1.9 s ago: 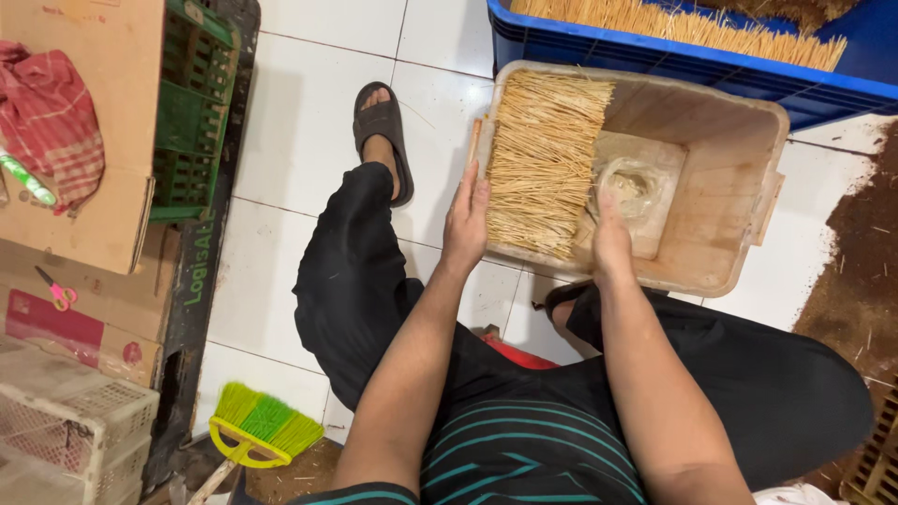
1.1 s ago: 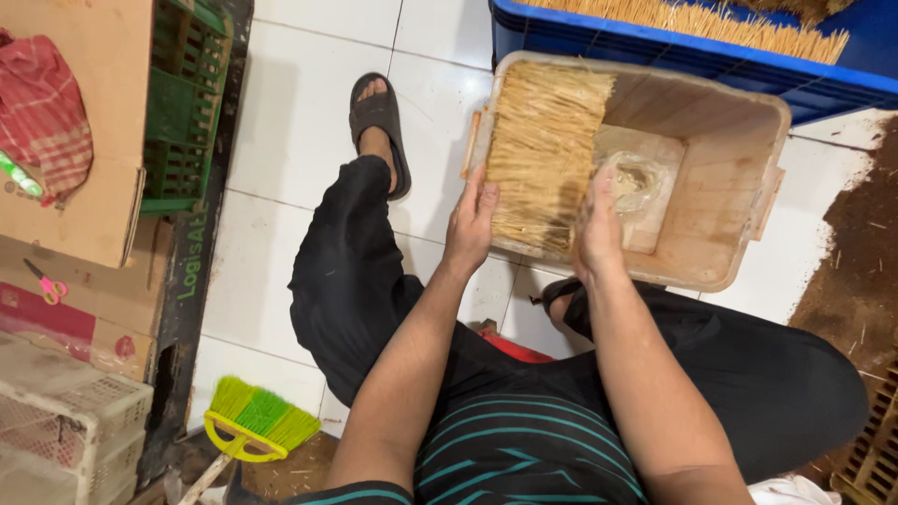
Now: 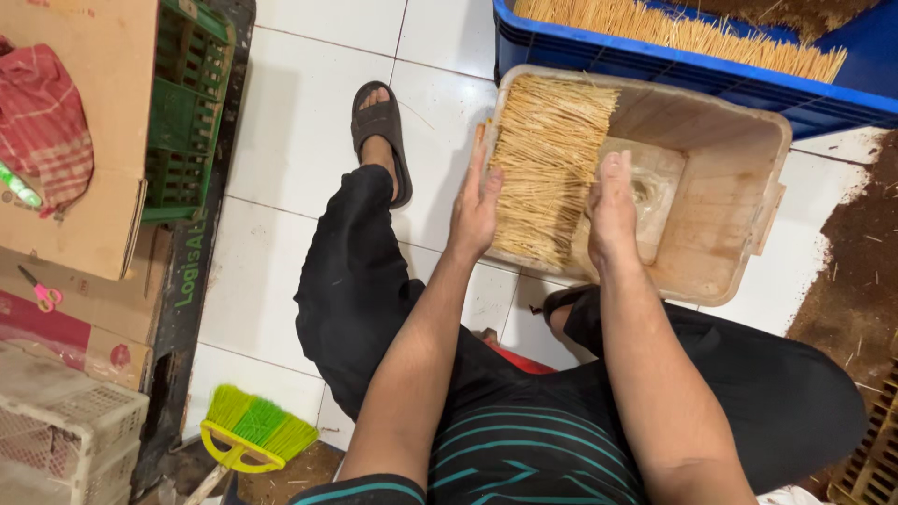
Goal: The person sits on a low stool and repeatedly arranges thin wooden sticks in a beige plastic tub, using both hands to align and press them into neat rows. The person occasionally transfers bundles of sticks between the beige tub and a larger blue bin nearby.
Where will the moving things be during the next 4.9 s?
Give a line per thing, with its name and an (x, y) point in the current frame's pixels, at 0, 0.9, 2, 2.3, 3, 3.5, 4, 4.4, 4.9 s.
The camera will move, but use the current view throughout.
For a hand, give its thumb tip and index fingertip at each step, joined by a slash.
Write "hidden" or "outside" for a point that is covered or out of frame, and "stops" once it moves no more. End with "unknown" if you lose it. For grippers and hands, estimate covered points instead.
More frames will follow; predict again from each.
left hand: (497, 170)/(483, 142) (498, 160)/(486, 134) (495, 158)/(485, 131) (500, 161)/(489, 134) (501, 153)/(486, 127) (504, 134)/(489, 109) (503, 107)/(485, 87) (505, 101)/(488, 82) (537, 117)/(517, 85)
right hand: (611, 158)/(625, 150) (552, 173)/(552, 162) (543, 207)/(541, 199) (544, 193)/(540, 181) (559, 156)/(556, 152) (548, 155)/(547, 148) (537, 127)/(550, 93) (536, 127)/(550, 93) (534, 138)/(547, 98)

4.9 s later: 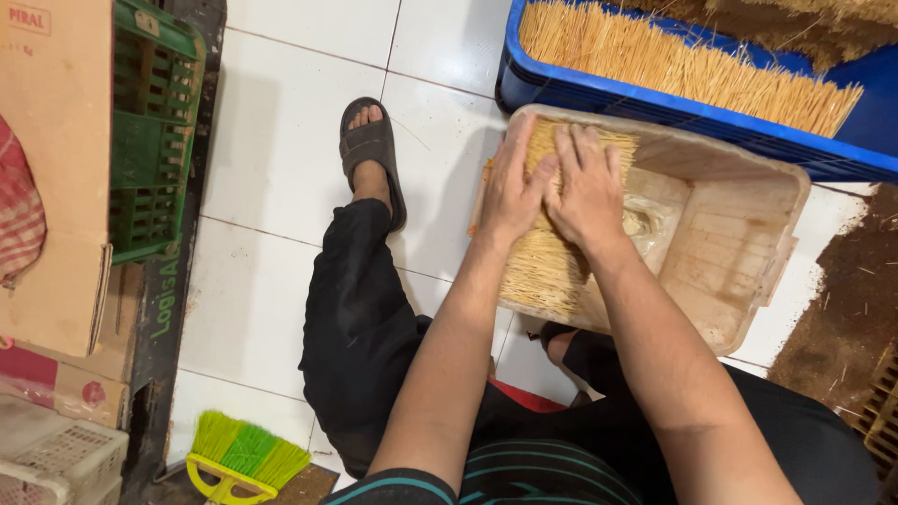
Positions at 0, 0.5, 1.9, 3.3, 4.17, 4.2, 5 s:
left hand: (552, 156)/(528, 113) (548, 157)/(527, 111) (510, 147)/(487, 119) (523, 161)/(503, 121) (515, 156)/(499, 119) (514, 156)/(499, 119) (523, 156)/(507, 120)
right hand: (545, 171)/(561, 128) (661, 149)/(628, 136) (610, 203)/(610, 205) (542, 144)/(552, 154) (621, 146)/(607, 147) (628, 149)/(612, 148) (634, 151)/(623, 125)

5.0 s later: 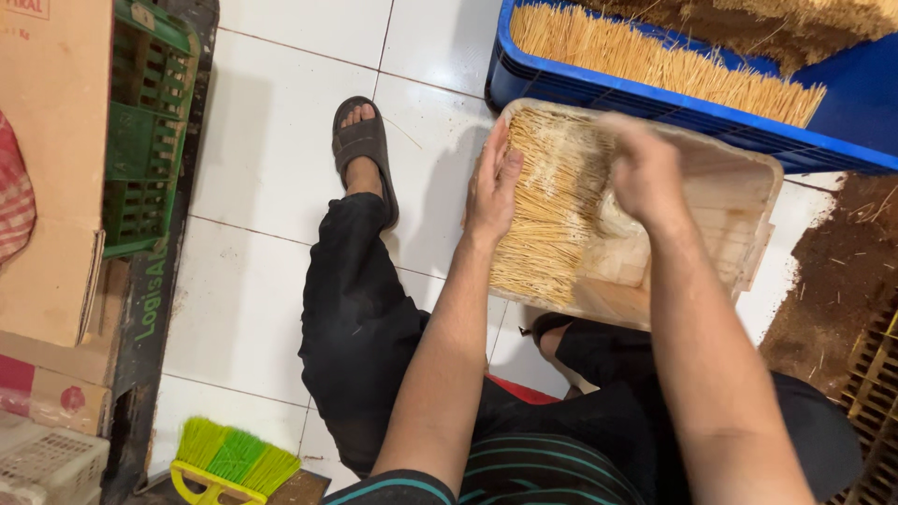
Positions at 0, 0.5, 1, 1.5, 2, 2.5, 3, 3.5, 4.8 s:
left hand: (517, 150)/(501, 119) (535, 144)/(519, 107) (504, 168)/(495, 137) (507, 216)/(490, 181) (489, 242)/(473, 212) (481, 249)/(468, 220) (499, 260)/(481, 227) (501, 258)/(485, 227) (522, 215)/(491, 178)
right hand: (622, 148)/(611, 124) (646, 152)/(616, 150) (646, 193)/(621, 182) (640, 229)/(600, 206) (624, 244)/(591, 226) (614, 246)/(586, 233) (532, 287)/(531, 276) (546, 282)/(537, 272) (552, 173)/(561, 136)

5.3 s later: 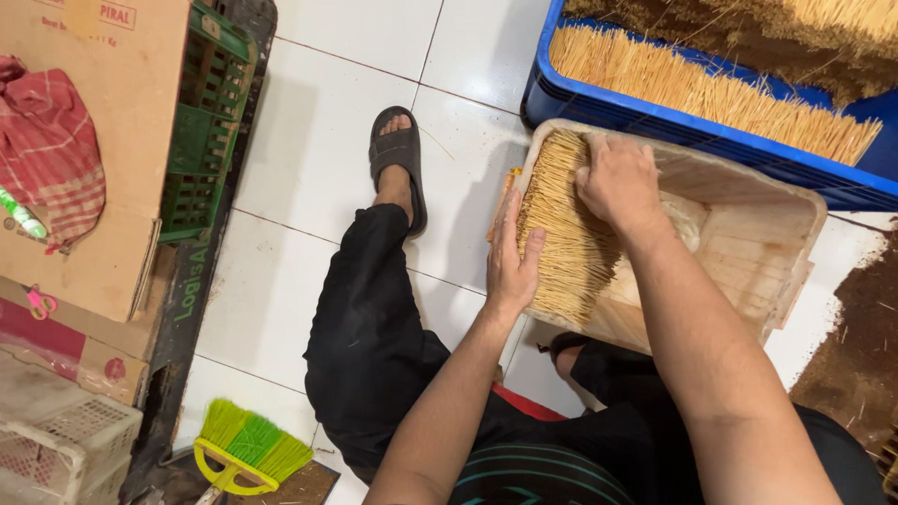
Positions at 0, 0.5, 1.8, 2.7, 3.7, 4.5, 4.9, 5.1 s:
left hand: (541, 229)/(515, 191) (541, 229)/(517, 193) (538, 230)/(516, 194) (543, 229)/(516, 190) (570, 296)/(579, 282) (575, 226)/(579, 211) (573, 274)/(568, 243) (572, 275)/(562, 234)
right hand: (581, 167)/(592, 142) (572, 196)/(588, 161) (570, 197)/(586, 177) (574, 245)/(573, 199) (587, 252)/(565, 227) (609, 186)/(600, 141) (589, 208)/(591, 134) (580, 212)/(591, 137)

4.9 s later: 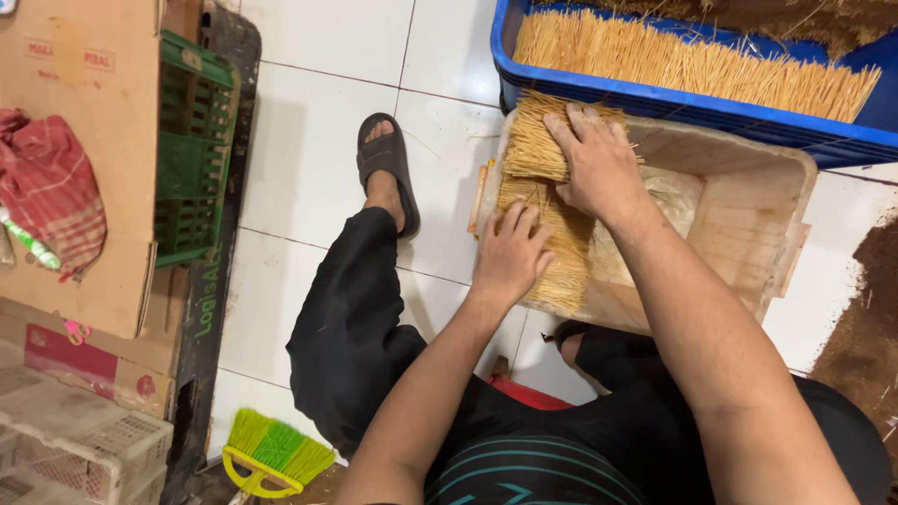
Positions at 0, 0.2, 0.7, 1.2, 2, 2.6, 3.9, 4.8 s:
left hand: (552, 256)/(544, 226) (551, 258)/(536, 218) (552, 270)/(531, 236) (554, 266)/(533, 238) (557, 260)/(535, 231) (560, 265)/(538, 236) (532, 280)/(533, 233) (506, 244)/(527, 219)
right hand: (561, 190)/(551, 115) (552, 194)/(551, 119) (533, 214)/(544, 125) (558, 202)/(559, 193) (549, 137)/(560, 102) (524, 173)/(554, 129) (534, 289)/(539, 227) (512, 298)/(526, 256)

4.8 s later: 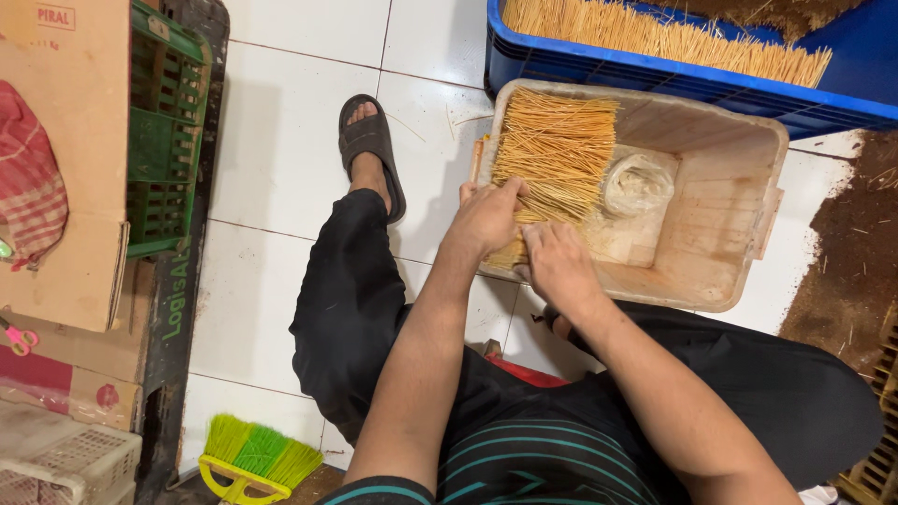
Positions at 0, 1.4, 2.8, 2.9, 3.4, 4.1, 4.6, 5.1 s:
bunch of thin wooden sticks: (553, 171) (554, 186) (554, 174) (557, 176) (549, 178) (549, 182) (547, 182) (550, 191)
left hand: (505, 219)/(525, 192) (536, 293)/(544, 273) (529, 296)/(529, 281) (531, 297)/(529, 285) (538, 298)/(536, 284) (544, 294)/(539, 271) (544, 290)/(540, 266) (533, 257)/(524, 232)
right hand: (513, 273)/(526, 229) (541, 268)/(517, 238) (544, 268)/(536, 256) (547, 251)/(544, 234) (559, 205)/(560, 184) (553, 202)/(557, 189) (560, 173)/(566, 164) (553, 185)/(555, 159)

